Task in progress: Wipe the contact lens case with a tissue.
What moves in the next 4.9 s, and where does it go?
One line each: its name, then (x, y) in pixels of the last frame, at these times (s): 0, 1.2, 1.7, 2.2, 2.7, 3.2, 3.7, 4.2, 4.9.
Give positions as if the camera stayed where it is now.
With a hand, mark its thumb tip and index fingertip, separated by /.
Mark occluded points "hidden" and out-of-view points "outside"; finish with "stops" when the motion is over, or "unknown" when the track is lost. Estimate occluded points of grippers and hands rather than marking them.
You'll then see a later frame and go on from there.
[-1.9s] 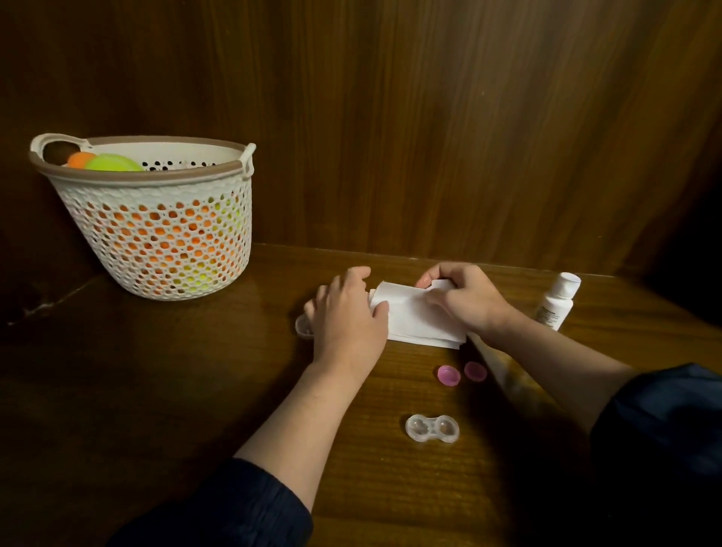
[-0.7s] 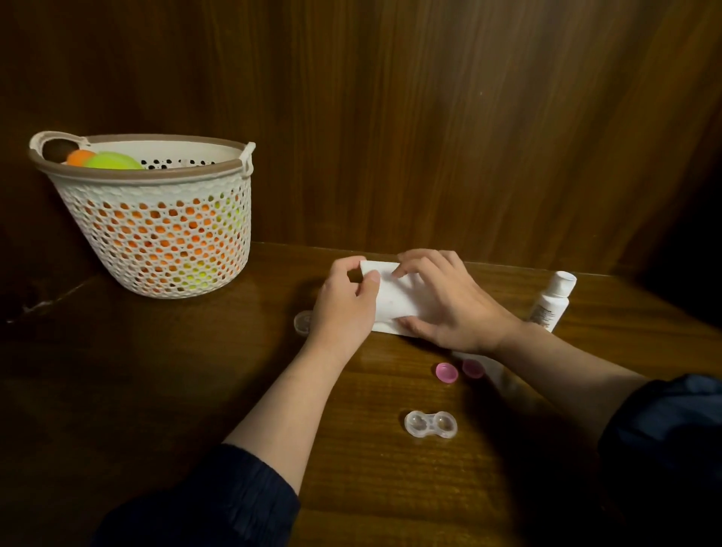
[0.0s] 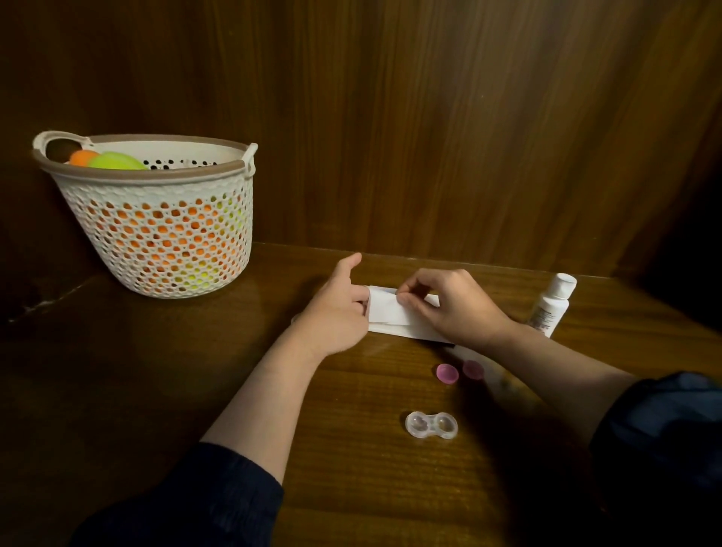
white tissue sheet: (395, 310) (414, 285) (461, 206) (475, 317) (557, 418) (537, 392) (532, 387) (553, 422) (447, 472)
clear double-well contact lens case: (431, 425) (431, 425) (431, 425) (431, 425) (431, 425) (431, 425) (434, 422) (407, 340) (386, 356)
left hand: (360, 332)/(360, 256) (379, 321)/(363, 255) (385, 308)/(360, 253) (470, 304)/(451, 245) (505, 334)/(493, 344) (506, 330)/(502, 339) (462, 431)/(446, 395) (430, 346)/(435, 335) (393, 375)/(412, 346)
right hand: (400, 296)/(395, 294) (428, 230)/(424, 245) (492, 196)/(502, 180) (499, 238)/(486, 245) (573, 338)/(540, 309) (565, 324)/(543, 319) (530, 321)/(518, 331) (490, 350)/(497, 365) (407, 391)/(430, 371)

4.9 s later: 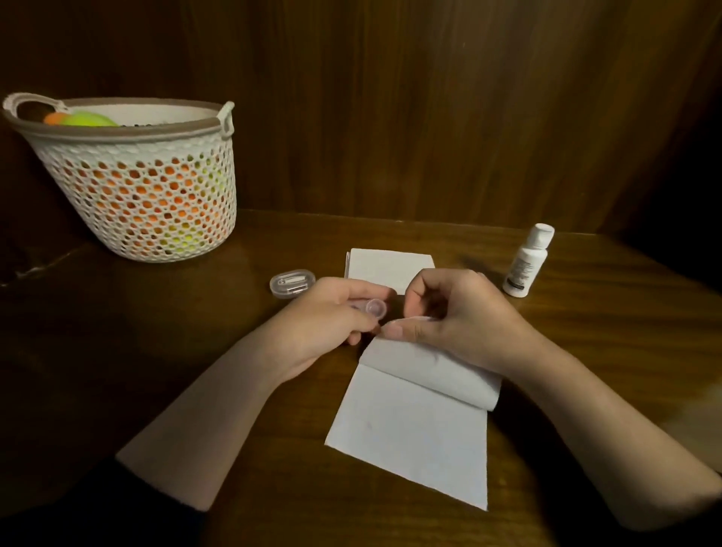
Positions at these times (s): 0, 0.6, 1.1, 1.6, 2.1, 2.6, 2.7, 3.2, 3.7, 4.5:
white tissue sheet: (420, 406) (414, 399) (420, 387) (421, 382) (416, 361) (422, 361) (417, 359) (421, 346) stops
clear double-well contact lens case: (367, 308) (382, 314) (386, 305) (391, 305) (388, 291) (391, 297) (386, 287) stops
left hand: (373, 324)/(392, 297) (387, 332)/(398, 290) (393, 329)/(395, 283) (397, 327)/(401, 279) (392, 313)/(394, 262) (394, 315)/(397, 271) (390, 305)/(391, 264) (392, 312)/(395, 270) stops
right hand: (383, 335)/(406, 317) (394, 304)/(403, 299) (404, 307)/(406, 280) (404, 290)/(415, 289) (405, 293)/(399, 281) (402, 293)/(398, 285) (401, 298)/(393, 280) (403, 293)/(401, 283) (407, 296)/(398, 283) (406, 296)/(394, 288)

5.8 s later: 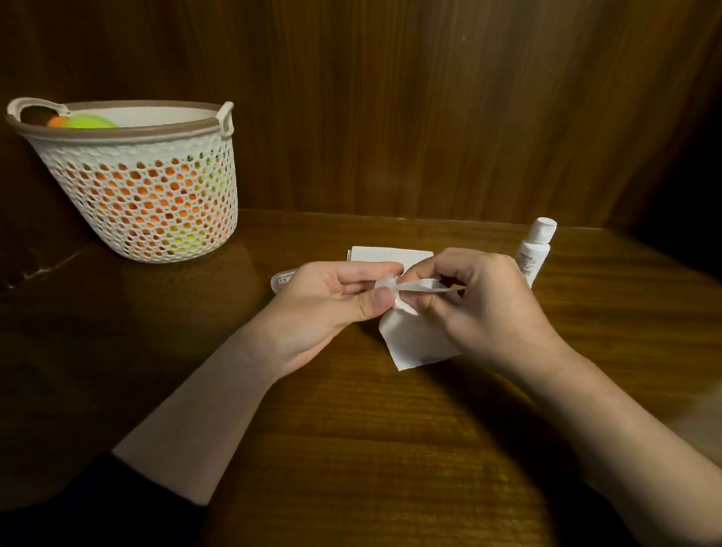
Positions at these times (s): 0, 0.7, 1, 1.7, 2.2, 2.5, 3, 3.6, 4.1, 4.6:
white tissue sheet: (417, 329) (413, 328) (410, 326) (409, 318) (402, 330) (404, 336) (388, 335) (383, 322) (400, 316) (416, 316)
clear double-well contact lens case: (386, 285) (389, 289) (387, 287) (363, 285) (378, 295) (374, 306) (372, 297) (372, 292) (371, 293) (386, 295)
left hand: (384, 300)/(394, 267) (390, 310)/(396, 267) (390, 305)/(394, 263) (360, 244)/(372, 291) (374, 265)/(387, 313) (378, 277)/(400, 299) (375, 270)/(395, 308) (374, 266)/(379, 302) (372, 268)/(390, 278) (387, 277)/(404, 273)
right hand: (408, 295)/(400, 286) (407, 288)/(401, 277) (409, 286)/(402, 275) (411, 269)/(408, 265) (398, 292)/(391, 285) (392, 302)/(387, 299) (392, 293)/(390, 288) (392, 286)/(392, 288) (386, 296)/(384, 281) (400, 272)/(404, 268)

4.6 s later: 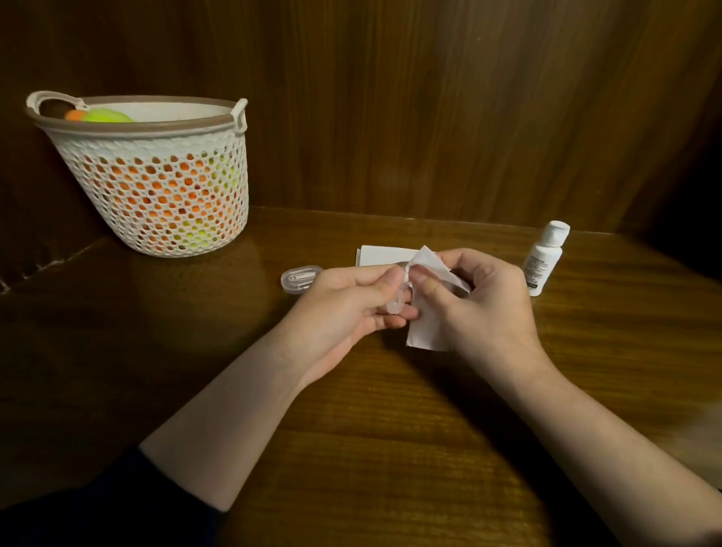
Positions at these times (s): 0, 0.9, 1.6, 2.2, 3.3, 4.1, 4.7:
white tissue sheet: (428, 316) (436, 306) (443, 301) (429, 320) (431, 333) (438, 332) (437, 309)
clear double-well contact lens case: (397, 294) (402, 297) (391, 284) (390, 288) (398, 299) (401, 298) (393, 278)
left hand: (399, 276)/(416, 273) (395, 282)/(416, 283) (385, 273)/(400, 260) (384, 277)/(404, 262) (395, 285)/(413, 274) (399, 287)/(416, 270) (393, 275)/(393, 249)
right hand: (412, 272)/(417, 268) (416, 277)/(415, 271) (433, 262)/(428, 261) (413, 291)/(401, 278) (411, 296)/(422, 258) (414, 296)/(416, 253) (428, 265)/(430, 260)

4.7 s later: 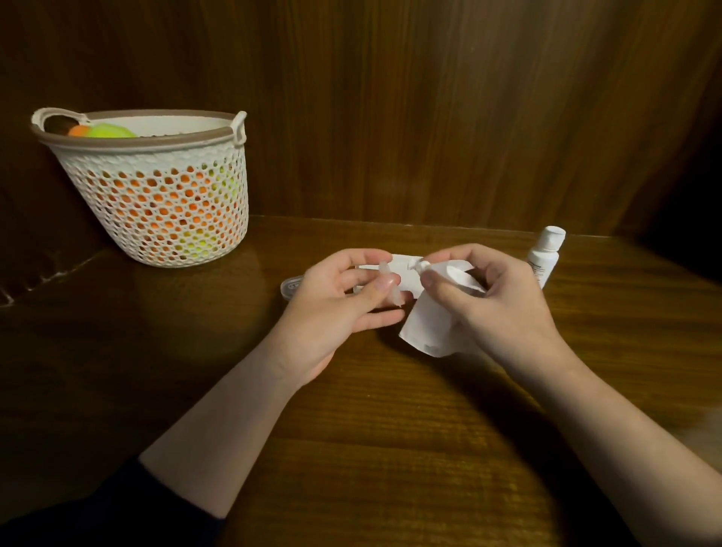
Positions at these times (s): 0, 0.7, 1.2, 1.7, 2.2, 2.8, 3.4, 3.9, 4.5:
white tissue sheet: (434, 316) (426, 325) (427, 323) (423, 333) (422, 333) (420, 335) (446, 300) (433, 309) (429, 321)
clear double-well contact lens case: (390, 285) (397, 290) (396, 297) (395, 297) (396, 298) (395, 299) (382, 288) (396, 312) (395, 302)
left hand: (390, 283)/(390, 257) (393, 279)/(397, 260) (397, 283)/(397, 270) (396, 285)/(396, 272) (393, 286)/(395, 274) (393, 287)/(395, 275) (387, 277)/(384, 251) (406, 303)/(391, 265) (401, 304)/(399, 266)
right hand: (424, 272)/(426, 268) (411, 293)/(407, 284) (412, 306)/(409, 295) (410, 307)/(405, 304) (410, 308)/(404, 308) (405, 306)/(403, 303) (441, 263)/(442, 253) (421, 269)/(421, 272) (416, 282)/(421, 278)

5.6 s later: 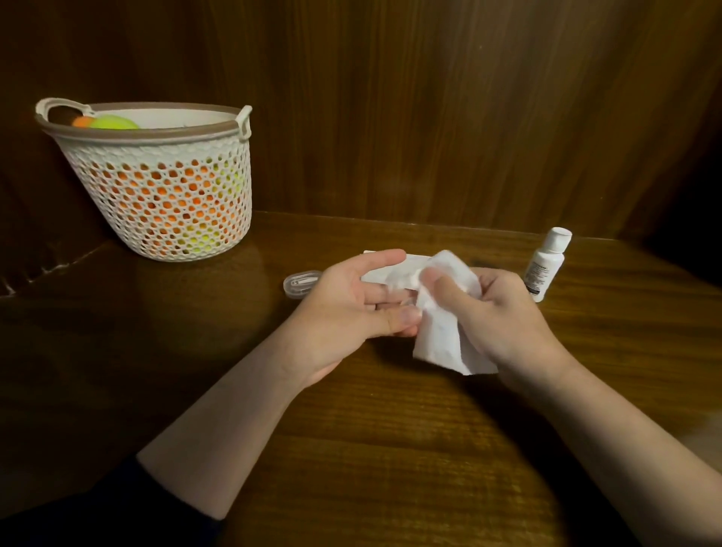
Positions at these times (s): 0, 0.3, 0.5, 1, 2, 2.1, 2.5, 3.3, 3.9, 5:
white tissue sheet: (440, 316) (445, 315) (442, 324) (445, 319) (426, 318) (426, 315) (435, 313) (440, 313) (426, 315) (511, 278)
clear double-well contact lens case: (406, 300) (410, 293) hidden hidden hidden hidden hidden hidden hidden (422, 338)
left hand: (415, 319)/(404, 255) (405, 301)/(395, 250) (413, 312)/(402, 253) (410, 307)/(403, 248) (400, 282)/(407, 260) (400, 283)/(409, 261) (390, 277)/(401, 251) (411, 286)/(418, 258) (396, 286)/(413, 265) (415, 340)/(437, 312)
right hand: (426, 270)/(420, 302) (427, 277)/(412, 291) (420, 281)/(413, 287) (424, 280)/(413, 289) (412, 283)/(408, 276) (418, 280)/(407, 285) (430, 273)/(410, 286) (432, 267)/(417, 293) (416, 289)/(408, 281) (516, 253)/(509, 258)

